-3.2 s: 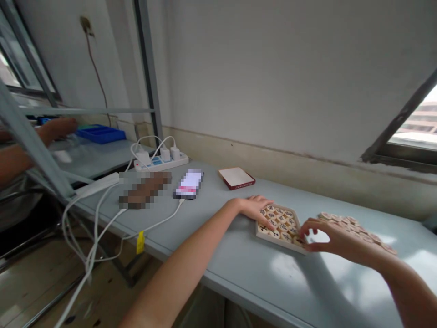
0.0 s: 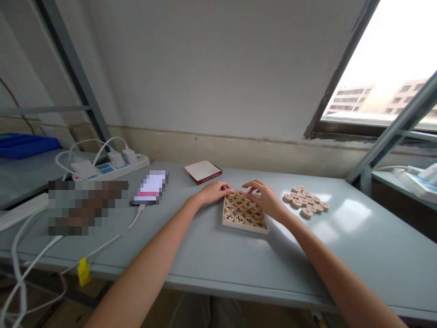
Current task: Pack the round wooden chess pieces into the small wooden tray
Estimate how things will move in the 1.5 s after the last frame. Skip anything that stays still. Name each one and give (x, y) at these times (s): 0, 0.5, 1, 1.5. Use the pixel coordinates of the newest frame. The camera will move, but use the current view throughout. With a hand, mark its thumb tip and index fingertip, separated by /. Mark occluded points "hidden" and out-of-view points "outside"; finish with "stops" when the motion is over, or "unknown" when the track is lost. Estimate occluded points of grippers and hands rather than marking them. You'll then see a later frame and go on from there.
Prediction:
round wooden chess piece: hidden (283, 197) (251, 195) (249, 195)
right hand: (248, 193)/(243, 189) (284, 194)/(282, 195) (252, 197)/(249, 193) (294, 196)/(293, 199)

